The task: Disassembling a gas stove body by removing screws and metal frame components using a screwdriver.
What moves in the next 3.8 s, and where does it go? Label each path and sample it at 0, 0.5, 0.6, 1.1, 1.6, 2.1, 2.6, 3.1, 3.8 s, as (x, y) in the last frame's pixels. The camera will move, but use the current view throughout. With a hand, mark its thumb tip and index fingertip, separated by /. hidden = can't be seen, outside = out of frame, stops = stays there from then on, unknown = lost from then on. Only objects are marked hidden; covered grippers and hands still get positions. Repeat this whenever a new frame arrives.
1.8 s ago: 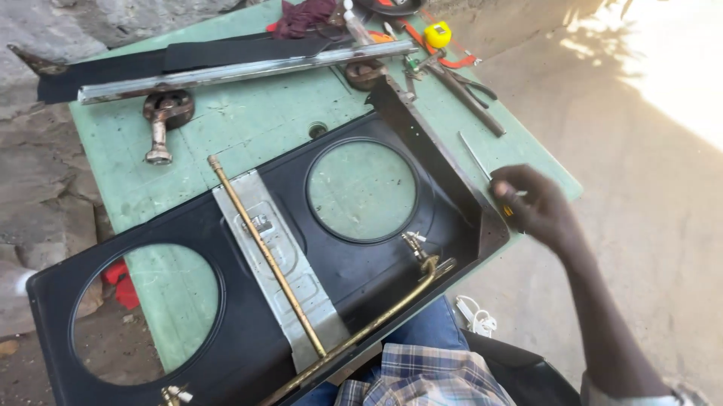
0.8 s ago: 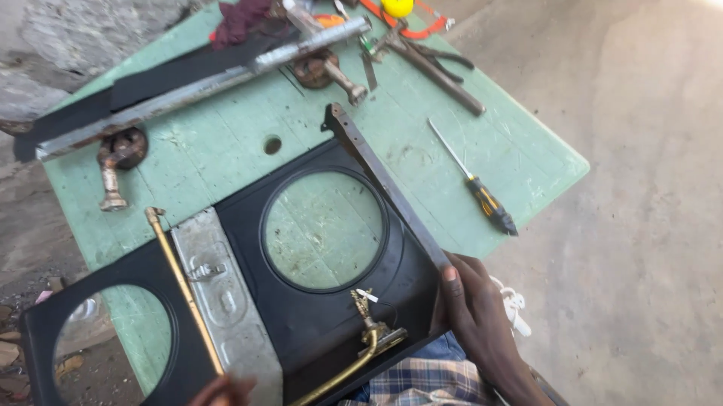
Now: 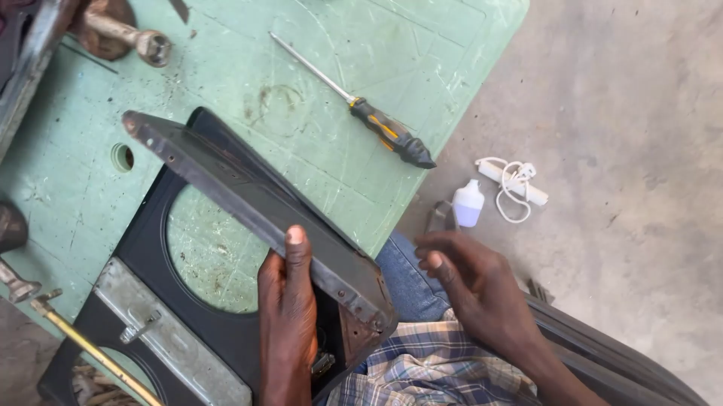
black metal gas stove body: (209, 310) (201, 316) (205, 313) (198, 313) (195, 309) (199, 304) (197, 301) (195, 304) (191, 343)
left hand: (295, 235)/(294, 283) (292, 233)/(308, 231) (291, 237)/(306, 249) (364, 295)/(357, 274) (360, 291)/(355, 276) (360, 280)/(364, 258) (362, 289)/(363, 291) (360, 289)/(361, 283) (362, 278)/(363, 309)
right hand: (429, 257)/(416, 246) (395, 323)/(382, 280) (390, 329)/(385, 281) (391, 325)/(396, 282) (401, 309)/(408, 281) (390, 315)/(407, 302) (398, 300)/(393, 322) (394, 294)/(398, 321) (389, 316)/(419, 326)

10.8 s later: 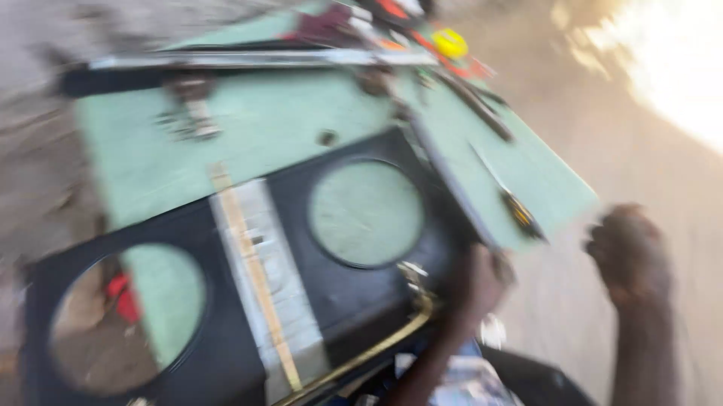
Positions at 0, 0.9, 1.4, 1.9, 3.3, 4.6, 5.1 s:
black metal gas stove body: (271, 276) (451, 211) (446, 212) (452, 213) (454, 214) (384, 218) (337, 213)
left hand: (507, 254)/(494, 275) (494, 265)/(488, 289) (486, 272)/(478, 291) (500, 267)/(491, 290) (521, 264)/(511, 288) (464, 276)/(458, 286) (422, 268)/(411, 274)
right hand: (623, 215)/(628, 225) (558, 270)/(538, 267) (547, 272)/(529, 269) (553, 281)/(542, 261) (545, 274)/(531, 274) (484, 295)/(472, 297) (453, 292)/(445, 297)

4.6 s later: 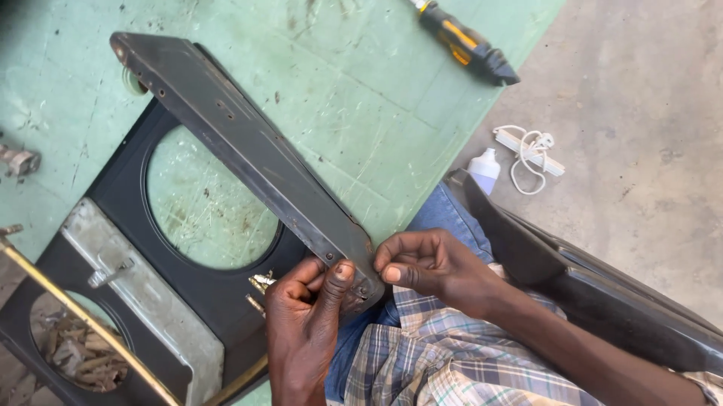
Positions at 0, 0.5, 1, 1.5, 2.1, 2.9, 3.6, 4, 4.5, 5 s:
black metal gas stove body: (175, 276) (126, 296) (118, 305) (88, 331) (98, 337) (126, 293) (164, 248) (159, 254) (145, 258) (137, 266)
left hand: (348, 262)/(360, 257) (292, 274)/(303, 262) (298, 280)/(294, 309) (273, 256)/(285, 275) (283, 270)/(272, 268) (338, 278)/(270, 236) (326, 272)/(274, 237) (324, 274)/(278, 241) (323, 273)/(281, 237) (318, 274)/(279, 229)
right hand: (384, 274)/(376, 273) (344, 285)/(343, 286) (334, 188)/(326, 185) (334, 172)/(315, 166) (333, 161)/(339, 145) (341, 252)/(332, 244) (326, 239)/(321, 242) (317, 239)/(312, 243) (315, 253)/(314, 250) (309, 254)/(316, 253)

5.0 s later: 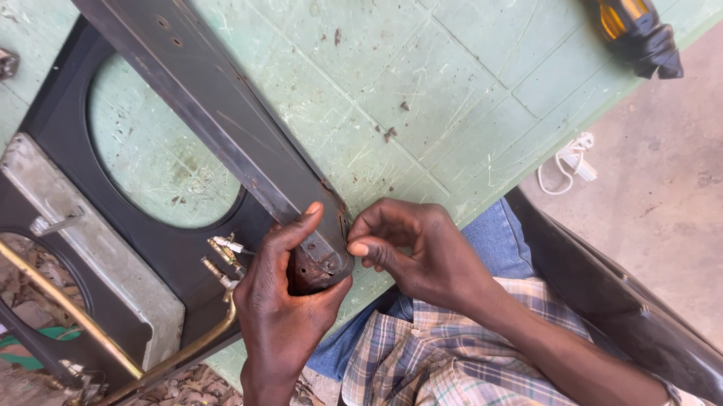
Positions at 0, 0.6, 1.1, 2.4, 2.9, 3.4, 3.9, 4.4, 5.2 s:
black metal gas stove body: (130, 231) (90, 252) (86, 226) (22, 286) (128, 260) (149, 250) (144, 253) (125, 271) (81, 299)
left hand: (347, 269)/(313, 212) (145, 77)/(24, 45) outside outside outside outside outside outside outside/(125, 39)
right hand: (347, 250)/(353, 248) (367, 242)/(371, 242) (364, 244)/(371, 246) (322, 157)/(313, 198) (76, 26)/(126, 4) (102, 3)/(169, 12) outside outside (146, 1)/outside

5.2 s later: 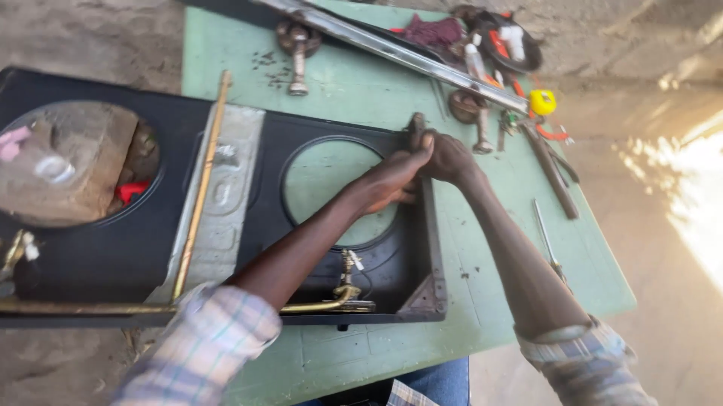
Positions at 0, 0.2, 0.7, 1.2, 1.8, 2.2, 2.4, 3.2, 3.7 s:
black metal gas stove body: (217, 209) (237, 208) (338, 186) (373, 194) (437, 203) (379, 191) (341, 173) (319, 211) (328, 205)
left hand: (439, 138)/(422, 157) (449, 207)/(441, 186) (438, 201)/(426, 179) (428, 202)/(412, 186) (488, 213)/(455, 176) (469, 159)/(417, 141) (438, 120)/(421, 127) (448, 181)/(427, 178) (446, 166)/(426, 163)
right hand: (415, 149)/(425, 150) (414, 146)/(423, 155) (473, 186)/(467, 172) (480, 191)/(477, 187) (472, 192)/(469, 188) (477, 194)/(474, 189) (474, 193)/(470, 189) (451, 271)/(438, 252) (451, 290)/(439, 271)

